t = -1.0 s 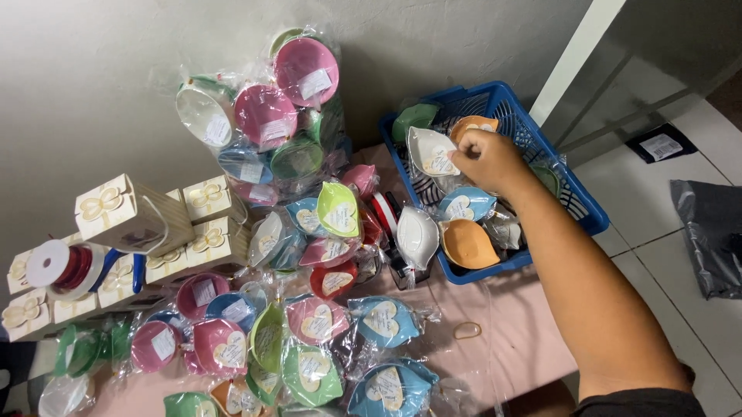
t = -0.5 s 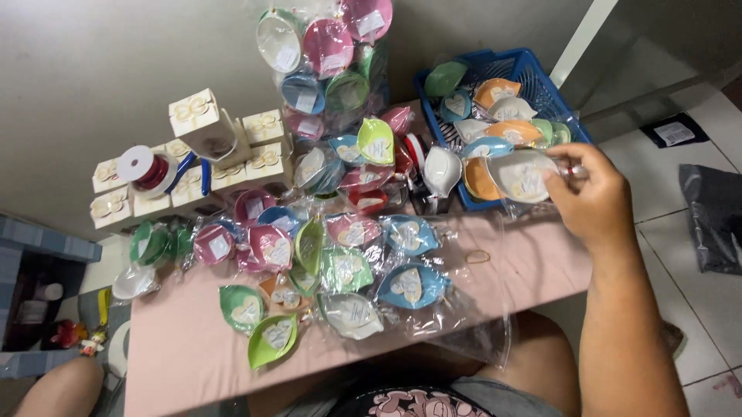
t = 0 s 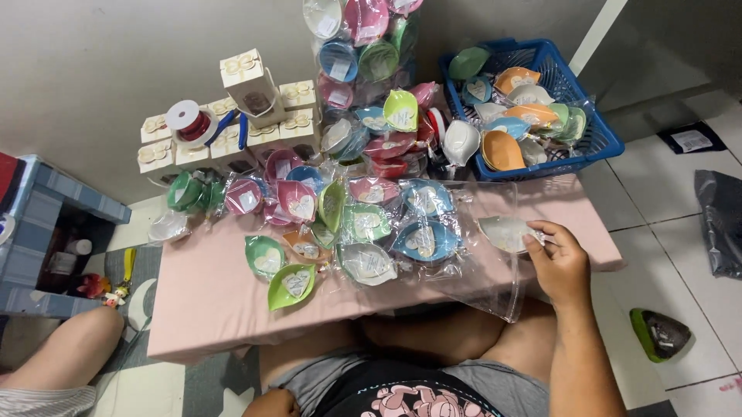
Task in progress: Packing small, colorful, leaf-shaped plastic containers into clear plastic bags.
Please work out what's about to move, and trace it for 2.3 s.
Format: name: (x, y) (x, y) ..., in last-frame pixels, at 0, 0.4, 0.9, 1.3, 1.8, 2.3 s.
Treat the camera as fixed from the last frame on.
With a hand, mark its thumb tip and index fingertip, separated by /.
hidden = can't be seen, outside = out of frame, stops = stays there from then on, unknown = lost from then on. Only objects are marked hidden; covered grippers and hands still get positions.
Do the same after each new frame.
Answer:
wrapped white leaf-shaped dish: (506, 234) (478, 221) (458, 206) (439, 199) (429, 195) (431, 194)
left hand: (298, 414)/(289, 416) (365, 338)/(386, 323) (421, 232)/(412, 183) (418, 227)/(410, 179) (419, 228)/(418, 183) (426, 234)/(429, 192)
right hand: (529, 238)/(530, 226) (492, 243)/(498, 208) (469, 224)/(494, 194) (451, 214)/(456, 196) (446, 204)/(446, 191) (442, 208)/(445, 198)

